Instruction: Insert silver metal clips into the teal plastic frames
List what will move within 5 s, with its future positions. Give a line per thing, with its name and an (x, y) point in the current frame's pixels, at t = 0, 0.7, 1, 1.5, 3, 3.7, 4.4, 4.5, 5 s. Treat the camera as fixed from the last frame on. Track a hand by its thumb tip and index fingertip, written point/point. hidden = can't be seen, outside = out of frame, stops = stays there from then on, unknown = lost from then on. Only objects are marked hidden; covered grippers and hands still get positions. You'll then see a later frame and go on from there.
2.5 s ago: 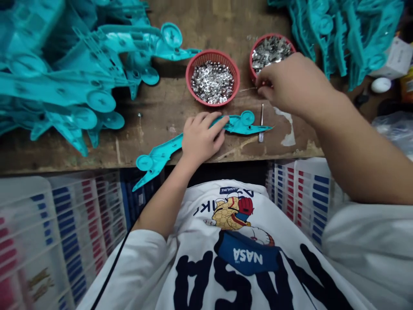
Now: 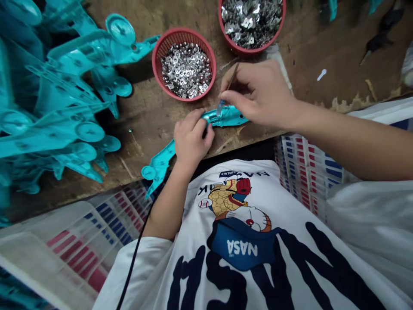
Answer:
teal plastic frame: (192, 131) (192, 129) (192, 130) (196, 132) (184, 161) hidden hidden hidden hidden
teal plastic frame: (59, 57) (59, 57) (59, 57) (59, 57) (299, 144) (196, 129) (195, 126) (195, 126) (198, 126)
small screwdriver: (227, 88) (220, 102) (217, 110) (243, 78) (257, 77) stops
silver metal clip: hidden hidden hidden hidden hidden hidden (246, 15) (233, 77) (223, 104)
left hand: (209, 126)/(211, 121) (212, 128)/(213, 116) (210, 127)/(215, 115) (216, 123)/(224, 116) (282, 150)/(285, 120) (223, 133)/(235, 114) (213, 120)/(222, 100) (216, 120)/(220, 99) (220, 119)/(220, 99)
right hand: (223, 93)/(219, 95) (217, 104)/(212, 106) (214, 111)/(212, 113) (247, 79)/(241, 84) (242, 30)/(233, 56) (240, 34)/(234, 37) (253, 26)/(241, 27) (241, 75)/(232, 76) (230, 103)/(223, 106)

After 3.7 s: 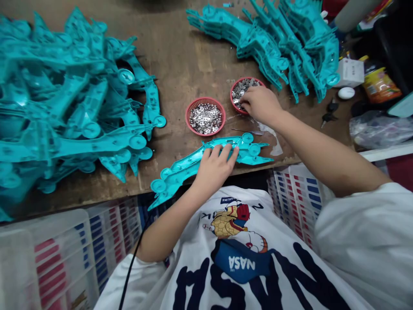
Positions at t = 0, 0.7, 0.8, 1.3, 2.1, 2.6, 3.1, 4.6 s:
silver metal clip: hidden (247, 99) (238, 126) (229, 140) (229, 143) hidden hidden hidden
silver metal clip: hidden hidden hidden hidden hidden hidden (213, 114) (226, 139)
left hand: (226, 160)/(237, 148) (220, 150)/(228, 137) (222, 151)/(227, 137) (225, 150)/(226, 137) stops
right hand: (243, 103)/(240, 103) (250, 104)/(244, 103) (242, 125)/(236, 125) (234, 140)/(228, 141) (233, 144)/(231, 145) (207, 115)/(205, 118) (215, 115)/(209, 115) (229, 141)/(226, 143)

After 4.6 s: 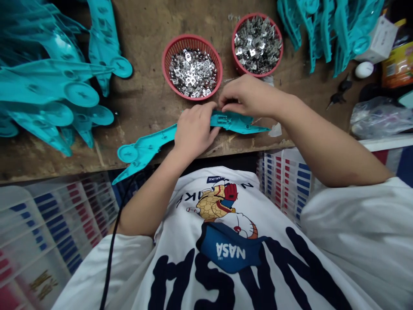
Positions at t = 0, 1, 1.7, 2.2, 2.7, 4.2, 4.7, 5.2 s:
small screwdriver: (236, 79) hidden (222, 119) (223, 118) (227, 116) (241, 95) (241, 86) (241, 86)
left hand: (215, 127)/(217, 109) (214, 127)/(214, 105) (212, 127)/(216, 107) (213, 127)/(218, 115) (212, 126)/(214, 109) (214, 127)/(215, 122) unknown

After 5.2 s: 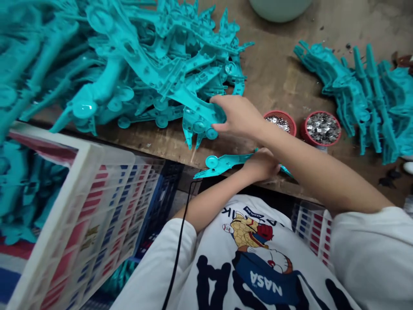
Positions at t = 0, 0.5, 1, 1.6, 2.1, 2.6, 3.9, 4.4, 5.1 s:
teal plastic frame: (252, 159) (269, 161) hidden hidden hidden hidden hidden hidden hidden
teal plastic frame: (165, 82) (332, 119) (243, 159) (240, 153) (243, 156) (232, 151) (233, 147) (227, 148) (227, 151)
left hand: (276, 163)/(279, 161) (315, 172)/(306, 153) (250, 164)/(247, 165) (248, 164)/(246, 145) (238, 162)/(236, 156) (239, 156)/(239, 144) (277, 163)/(284, 145) (268, 158)/(273, 145) (270, 160)/(274, 149)
right hand: (215, 125)/(209, 106) (273, 187)/(289, 168) (297, 177)/(297, 151) (284, 164)/(284, 153) (282, 167)/(282, 154) (318, 127)/(315, 125) (316, 127)/(313, 126) (316, 125)/(311, 123) (333, 122)/(324, 118)

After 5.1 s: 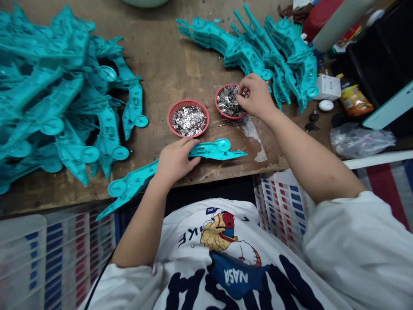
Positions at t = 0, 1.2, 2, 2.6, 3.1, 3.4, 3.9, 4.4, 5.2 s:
teal plastic frame: (173, 160) (172, 162) (181, 159) (183, 159) (181, 162) (179, 164) stops
silver metal clip: (241, 94) (214, 131) (209, 145) (207, 146) hidden hidden hidden hidden hidden
silver metal clip: hidden hidden hidden hidden hidden hidden (197, 120) (206, 131) (206, 145)
left hand: (197, 156)/(199, 143) (198, 157)/(199, 143) (202, 155)/(203, 143) (202, 155)/(203, 144) (203, 156)/(203, 147) (202, 158)/(202, 149) stops
right hand: (238, 95)/(232, 94) (216, 133)/(210, 133) (215, 145)/(208, 148) (210, 147)/(211, 148) (197, 116)/(193, 121) (197, 118)/(197, 121) (195, 123)/(195, 120) (203, 136)/(206, 133) (208, 146)/(204, 151)

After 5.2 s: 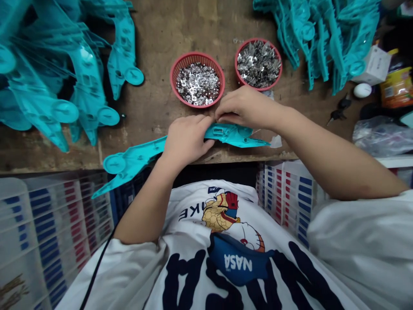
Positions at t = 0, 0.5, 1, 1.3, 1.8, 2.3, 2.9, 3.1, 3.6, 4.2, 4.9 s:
small screwdriver: hidden hidden hidden hidden (246, 97) (247, 97) (220, 130) (221, 130) (224, 132) (223, 136) (225, 130)
silver metal clip: (217, 120) (211, 128) (211, 130) (211, 130) hidden hidden hidden hidden hidden hidden hidden
left hand: (210, 139)/(212, 126) (211, 139)/(212, 130) (210, 139)/(211, 131) (210, 139)/(211, 131) (209, 138)/(213, 124) (212, 139)/(216, 117) (202, 130)/(214, 128) (206, 137)/(216, 133) (206, 144)/(216, 138) (206, 136)/(216, 134) (209, 129)/(214, 127)
right hand: (219, 121)/(213, 126) (213, 129)/(210, 133) (213, 129)/(211, 134) (211, 129)/(209, 133) (259, 97)/(251, 95) (260, 96)/(251, 98) (227, 133)/(223, 134) (230, 130)/(228, 130) (232, 128)/(229, 132) (233, 139)/(231, 136) (231, 133)/(231, 136)

